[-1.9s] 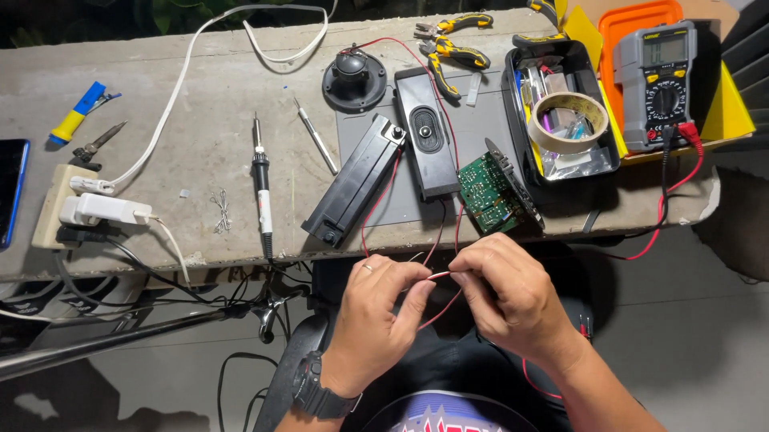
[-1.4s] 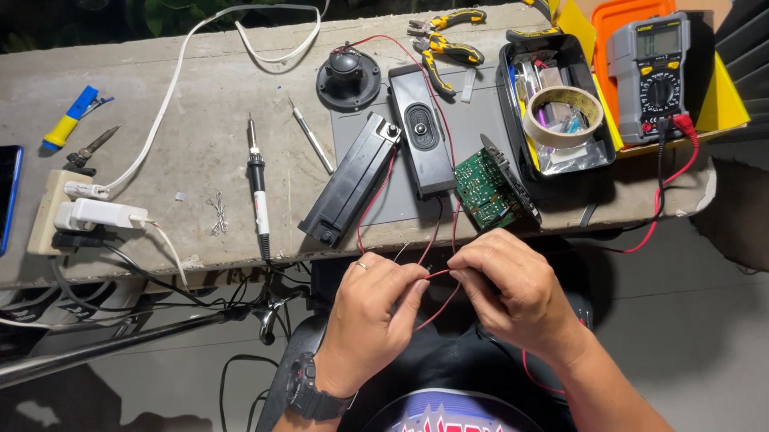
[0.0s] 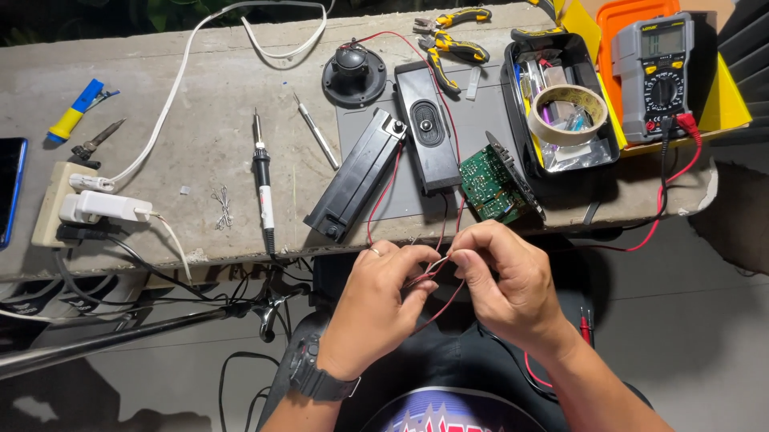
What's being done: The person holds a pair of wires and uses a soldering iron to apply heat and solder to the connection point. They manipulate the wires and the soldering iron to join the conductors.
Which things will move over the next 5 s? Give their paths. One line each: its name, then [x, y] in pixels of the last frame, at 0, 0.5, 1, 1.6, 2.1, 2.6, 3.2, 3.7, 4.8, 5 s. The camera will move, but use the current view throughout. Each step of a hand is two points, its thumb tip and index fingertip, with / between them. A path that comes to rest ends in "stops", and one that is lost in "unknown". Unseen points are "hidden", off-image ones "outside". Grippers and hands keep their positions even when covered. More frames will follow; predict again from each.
thin red, black and white speaker wires: [435, 265] [431, 252] [439, 242] [432, 254] [436, 260] [438, 258] [444, 258] [439, 256] stops
left hand: [428, 286]/[438, 260] [442, 291]/[446, 248] [424, 254]/[433, 251] [422, 245]/[431, 252] [442, 273]/[444, 271] [434, 267]/[438, 245] [441, 262]/[450, 258] [434, 258]/[440, 254] stops
right hand: [461, 250]/[458, 259] [459, 244]/[456, 241] [468, 219]/[467, 223] [427, 266]/[421, 267] [443, 254]/[435, 259] [450, 253]/[440, 257] [448, 251]/[444, 255] [446, 258]/[440, 251] [448, 261]/[442, 258] [437, 262]/[433, 256]

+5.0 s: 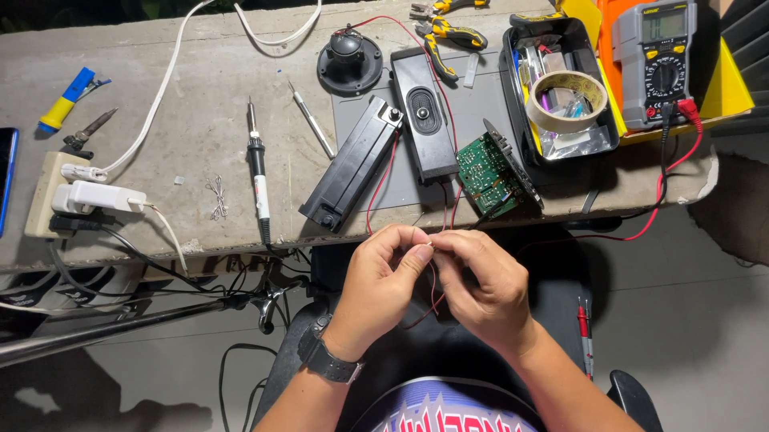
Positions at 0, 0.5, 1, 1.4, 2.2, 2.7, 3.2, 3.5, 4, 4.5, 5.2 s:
thin red, black and white speaker wires: [430, 245] [437, 246] [439, 247] [414, 232] [416, 252] [410, 270] [423, 273] [431, 273] [429, 274] [418, 284] [419, 313]
left hand: [429, 245]/[431, 248] [439, 246]/[440, 242] [433, 249]/[437, 247] [405, 234]/[409, 232] [393, 274]/[384, 243] [393, 298]/[400, 288] [416, 300]/[421, 307] [424, 302]/[434, 307] [421, 303]/[433, 305] [418, 302]/[430, 294] [442, 346]/[444, 292]
right hand: [434, 248]/[429, 243] [443, 237]/[439, 244] [460, 234]/[455, 241] [420, 286]/[428, 236] [452, 250]/[448, 237] [422, 259]/[423, 243] [475, 266]/[470, 248] [435, 319]/[418, 289] [474, 296]/[474, 273] [454, 305]/[450, 297] [448, 314]/[433, 313]

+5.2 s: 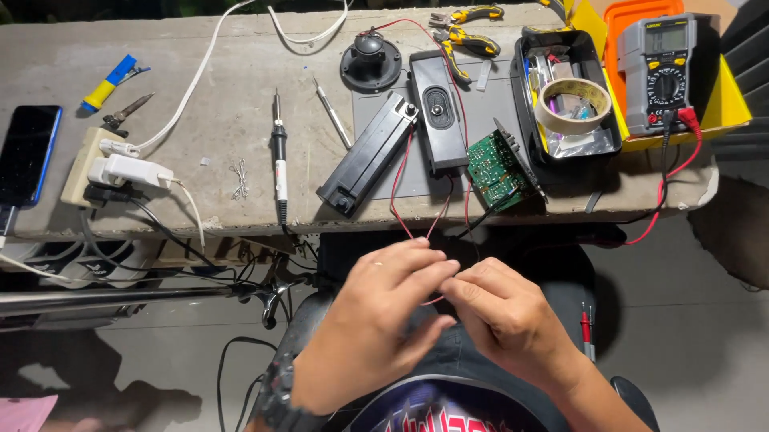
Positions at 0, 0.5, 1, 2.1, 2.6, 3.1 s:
thin red, black and white speaker wires: [430, 288] [451, 266] [453, 263] [467, 265] [469, 269] [475, 261]
left hand: [451, 318]/[455, 266] [446, 272]/[453, 250] [441, 267]/[448, 267] [458, 270]/[461, 271] [453, 276]/[456, 278] [457, 267]/[465, 267]
right hand: [457, 291]/[443, 291] [465, 266]/[478, 219] [465, 276]/[466, 260] [486, 262]/[480, 257] [484, 265]/[481, 265] [491, 245]/[488, 246]

